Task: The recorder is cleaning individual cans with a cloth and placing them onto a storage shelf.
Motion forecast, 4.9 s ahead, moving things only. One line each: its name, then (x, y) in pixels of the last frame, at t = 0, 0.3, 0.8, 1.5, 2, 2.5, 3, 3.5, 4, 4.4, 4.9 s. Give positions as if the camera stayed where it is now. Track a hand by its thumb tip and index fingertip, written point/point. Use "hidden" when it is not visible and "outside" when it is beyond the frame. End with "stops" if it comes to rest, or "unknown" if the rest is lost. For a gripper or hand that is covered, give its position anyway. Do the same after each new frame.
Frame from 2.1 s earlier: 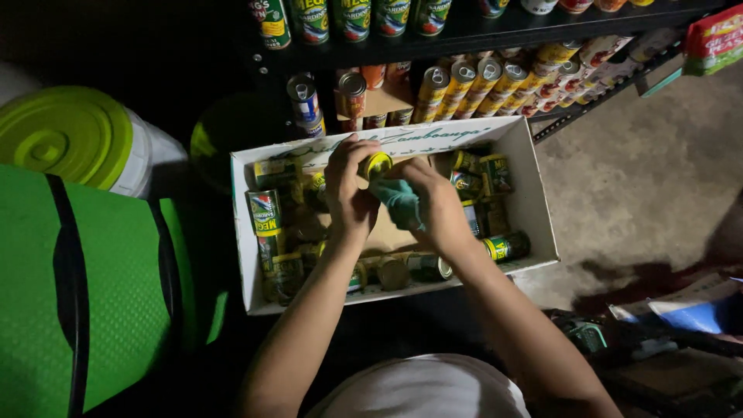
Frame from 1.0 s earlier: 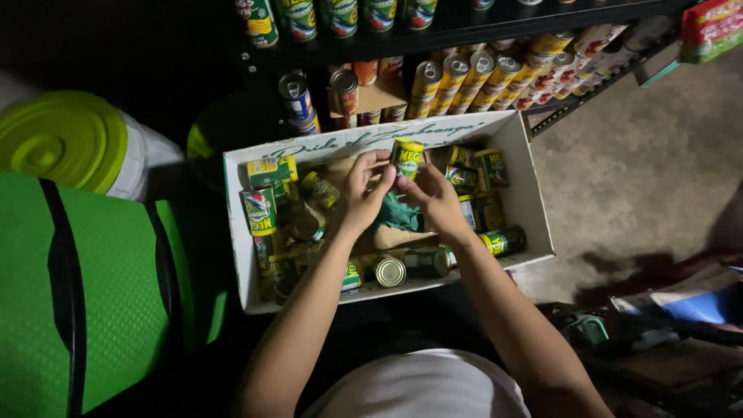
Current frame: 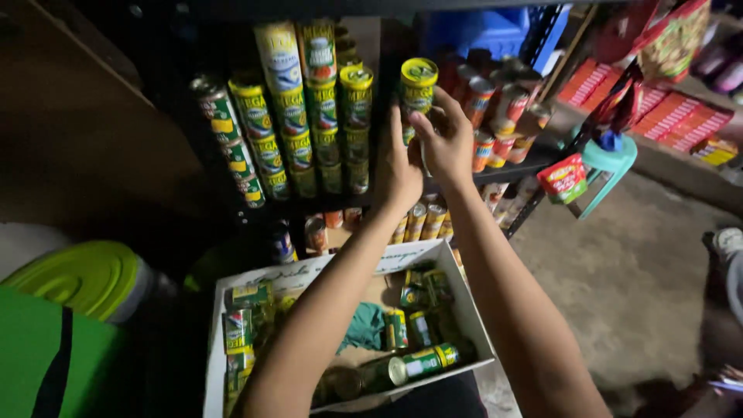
teal cleaning cloth: (365, 327) (365, 327) (365, 327) (365, 327) (365, 327) (365, 327) (365, 327) (365, 327) (365, 327) (365, 327) (345, 329)
green and yellow sardine can: (417, 88) (416, 77) (405, 84) (374, 72) (344, 82) hidden hidden hidden hidden hidden hidden
stack of green and yellow sardine cans: (410, 137) (413, 123) (401, 135) (373, 123) (346, 113) (339, 119) (339, 125) (345, 122) hidden hidden hidden
left hand: (421, 140)/(402, 107) (426, 139)/(402, 92) (407, 156)/(385, 124) (394, 218)/(392, 181) (396, 223)/(392, 189) (397, 241)/(389, 203) (394, 238)/(387, 201) (396, 234)/(386, 199) (389, 235)/(392, 199) (374, 253)/(376, 248) (317, 295)/(327, 285)
right hand: (410, 118)/(431, 90) (411, 99)/(424, 77) (392, 135)/(409, 101) (372, 143)/(378, 126) (351, 137)/(357, 117) (352, 142)/(349, 113) (338, 144)/(347, 121) (345, 140)/(348, 123) (346, 141)/(351, 121) (388, 190)/(392, 162) (352, 351)/(351, 317)

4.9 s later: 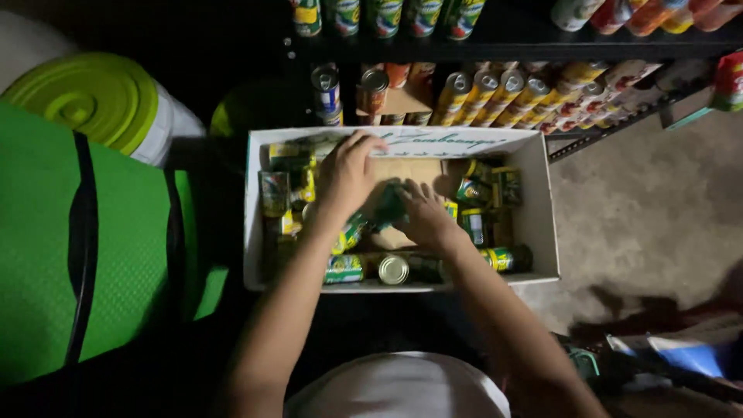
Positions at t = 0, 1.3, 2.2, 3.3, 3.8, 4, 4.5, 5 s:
teal cleaning cloth: (389, 202) (441, 164) (385, 192) (402, 181) (413, 172) (381, 210) (383, 203) (405, 187)
green and yellow sardine can: hidden (391, 174) (389, 174) (383, 194) (387, 195) (392, 181) (392, 178) (381, 192)
left hand: (369, 160)/(386, 152) (387, 147)/(408, 162) (374, 147)/(391, 174) (371, 154)/(390, 168) (376, 170)/(391, 182) (379, 156)/(387, 173) (381, 157)/(381, 175) (367, 159)/(390, 168)
right hand: (392, 225)/(395, 189) (434, 161)/(449, 153) (393, 218)/(400, 195) (405, 201)/(413, 172) (407, 189)/(418, 174) (377, 230)/(385, 207) (383, 223)/(395, 204) (400, 206)/(426, 159)

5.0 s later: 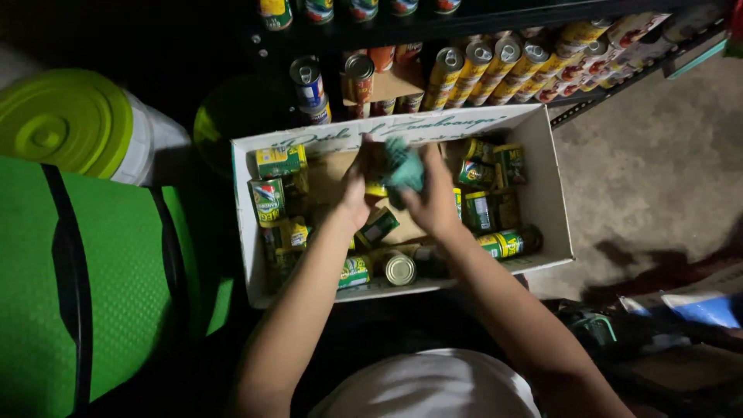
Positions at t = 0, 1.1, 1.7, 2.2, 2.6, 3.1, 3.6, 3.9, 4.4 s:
teal cleaning cloth: (403, 168) (420, 174) (419, 172) (411, 184) (409, 183) (418, 185) (425, 168) (408, 176) (412, 169)
green and yellow sardine can: (377, 175) (376, 148) (373, 153) (374, 153) (372, 152) (380, 152) (366, 143) (382, 158) (380, 165)
left hand: (360, 142)/(385, 149) (382, 138)/(380, 140) (379, 140)/(372, 143) (373, 141)/(374, 144) (373, 141)/(370, 148) (385, 141)/(377, 145) (399, 150)/(364, 118) (387, 173)/(397, 140) (380, 177)/(394, 146)
right hand: (398, 189)/(423, 138) (393, 169)/(408, 167) (393, 172)/(402, 163) (399, 194)/(405, 176) (401, 197)/(405, 180) (403, 185)/(408, 166) (419, 182)/(423, 155) (400, 186)/(404, 159) (408, 181)/(410, 157)

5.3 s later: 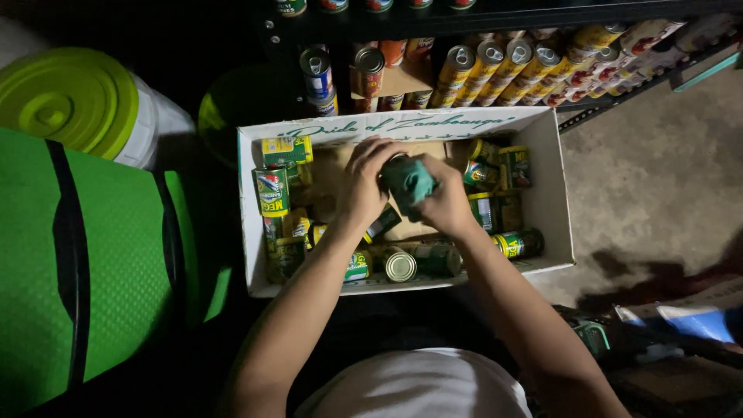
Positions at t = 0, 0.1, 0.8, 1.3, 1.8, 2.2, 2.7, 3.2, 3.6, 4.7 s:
teal cleaning cloth: (409, 182) (416, 177) (416, 177) (416, 177) (416, 177) (416, 177) (416, 177) (416, 177) (398, 170) (395, 172)
green and yellow sardine can: (390, 170) (384, 156) (395, 141) (443, 145) (497, 113) outside outside outside stops
green and yellow sardine can: (287, 150) (287, 150) (287, 150) (287, 150) (287, 150) (287, 150) (287, 150) (287, 150) (274, 161) (388, 188)
left hand: (388, 179)/(406, 150) (386, 171)/(397, 145) (404, 152)/(377, 155) (430, 168)/(418, 145) (430, 143)/(424, 109) (548, 27)/outside (525, 38)/outside (358, 139)/(359, 97) (311, 156)/(297, 143) (389, 146)/(407, 153)
right hand: (407, 198)/(410, 174) (406, 203)/(415, 173) (407, 177)/(409, 163) (435, 143)/(438, 133) (446, 132)/(479, 98) outside outside (400, 166)/(405, 141) (415, 193)/(414, 154) (406, 192)/(414, 162)

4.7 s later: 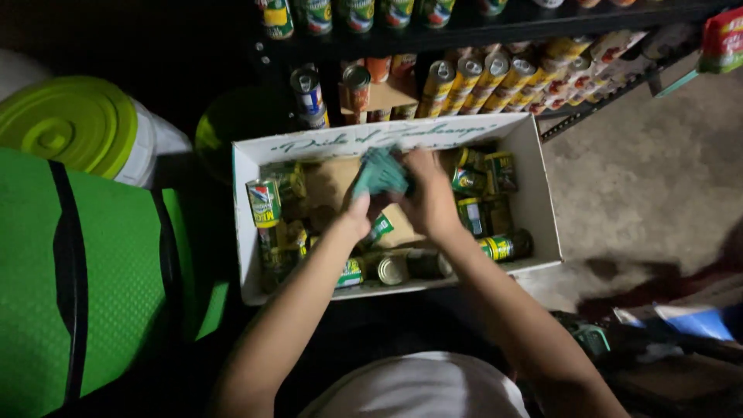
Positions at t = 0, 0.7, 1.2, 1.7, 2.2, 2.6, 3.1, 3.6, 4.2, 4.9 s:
teal cleaning cloth: (381, 175) (376, 191) (380, 184) (403, 163) (402, 163) (405, 165) (399, 169) (380, 190) (431, 165) (401, 193)
green and yellow sardine can: (374, 189) (385, 163) (378, 178) (384, 187) (382, 185) (384, 185) (380, 180) (383, 164) (368, 160) (369, 164)
left hand: (376, 154)/(394, 161) (368, 146)/(388, 166) (365, 151)/(380, 161) (375, 154)/(387, 161) (357, 173)/(369, 165) (372, 170)/(383, 172) (371, 157)/(388, 164) (361, 142)/(386, 159) (360, 145)/(374, 154) (365, 156)/(377, 165)
right hand: (393, 194)/(398, 165) (379, 221)/(386, 198) (379, 205)/(391, 189) (406, 185)/(414, 168) (395, 183)/(408, 164) (400, 187)/(412, 166) (392, 189)/(405, 170) (379, 219)/(392, 183) (441, 147)/(433, 149) (393, 196)/(403, 179)

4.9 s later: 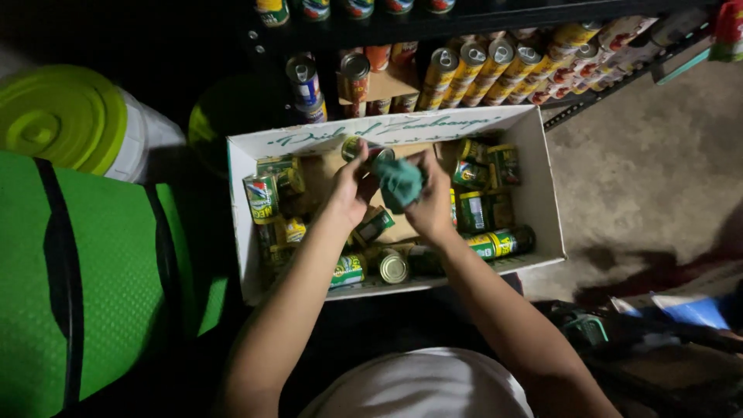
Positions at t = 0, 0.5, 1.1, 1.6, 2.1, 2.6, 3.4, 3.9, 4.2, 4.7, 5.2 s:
teal cleaning cloth: (399, 182) (404, 186) (418, 171) (404, 180) (404, 182) (409, 172) (411, 173) (406, 185) (427, 154) (396, 180) (396, 180)
green and yellow sardine can: (366, 152) (369, 152) (356, 145) (372, 156) (376, 163) (377, 167) (377, 164) (376, 165) (372, 150) (374, 141) (396, 139)
left hand: (362, 143)/(375, 152) (366, 144)/(372, 151) (387, 149)/(338, 145) (376, 164)/(380, 140) (367, 173)/(382, 148) (380, 180)/(385, 154) (378, 180)/(389, 148) (376, 172)/(383, 146) (386, 166)/(374, 131) (374, 141)/(358, 129) (405, 140)/(381, 130)
right hand: (391, 185)/(402, 168) (392, 189)/(407, 173) (418, 175)/(424, 152) (397, 184)/(404, 161) (392, 185)/(401, 165) (402, 170)/(409, 154) (404, 177)/(414, 157) (404, 187)/(406, 166) (422, 178)/(442, 143) (401, 170)/(399, 154) (390, 166)/(404, 143)

